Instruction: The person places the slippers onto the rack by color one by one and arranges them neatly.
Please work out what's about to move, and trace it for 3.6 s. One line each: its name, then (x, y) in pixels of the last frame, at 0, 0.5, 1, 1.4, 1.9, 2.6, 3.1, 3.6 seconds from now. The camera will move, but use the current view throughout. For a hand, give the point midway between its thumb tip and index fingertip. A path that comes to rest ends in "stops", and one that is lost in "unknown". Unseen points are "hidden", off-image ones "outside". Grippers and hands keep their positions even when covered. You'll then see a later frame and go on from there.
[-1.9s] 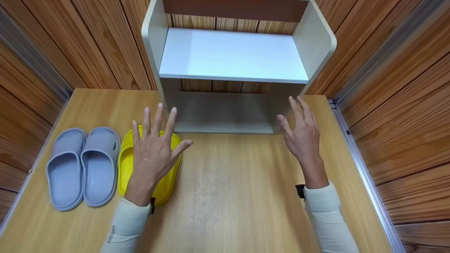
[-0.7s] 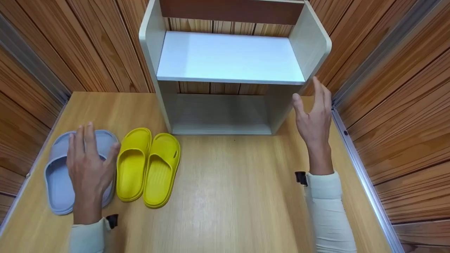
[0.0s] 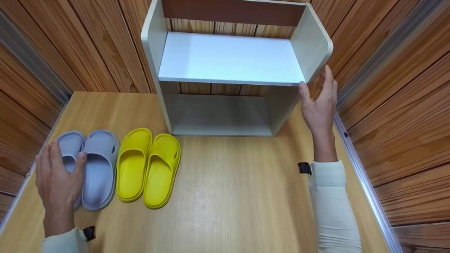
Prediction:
gray slipper: (67, 169) (67, 169) (67, 169) (67, 169) (67, 169) (65, 172) (64, 173) (53, 167)
left hand: (71, 148) (59, 156) (49, 162) (53, 169) (55, 176) (53, 189) (48, 192) (34, 188)
right hand: (318, 74) (314, 70) (308, 73) (307, 76) (307, 77) (306, 77) (305, 77) (309, 74)

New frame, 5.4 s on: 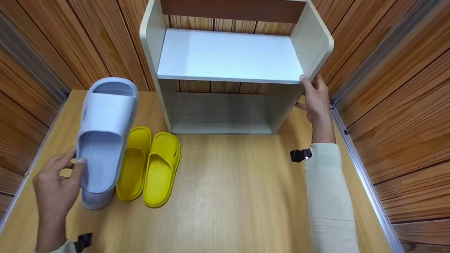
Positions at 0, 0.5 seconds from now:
gray slipper: (105, 135) (133, 133)
left hand: (82, 153) (108, 149)

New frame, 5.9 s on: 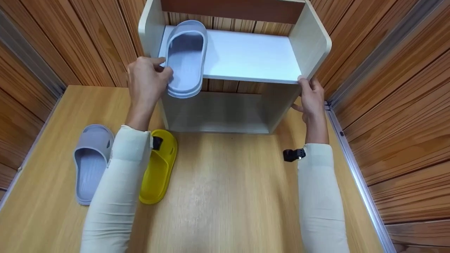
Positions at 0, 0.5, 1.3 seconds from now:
left hand: (169, 63) (172, 62) (174, 79)

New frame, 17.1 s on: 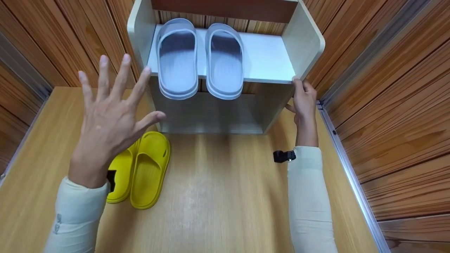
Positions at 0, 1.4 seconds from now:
left hand: (159, 92) (129, 137)

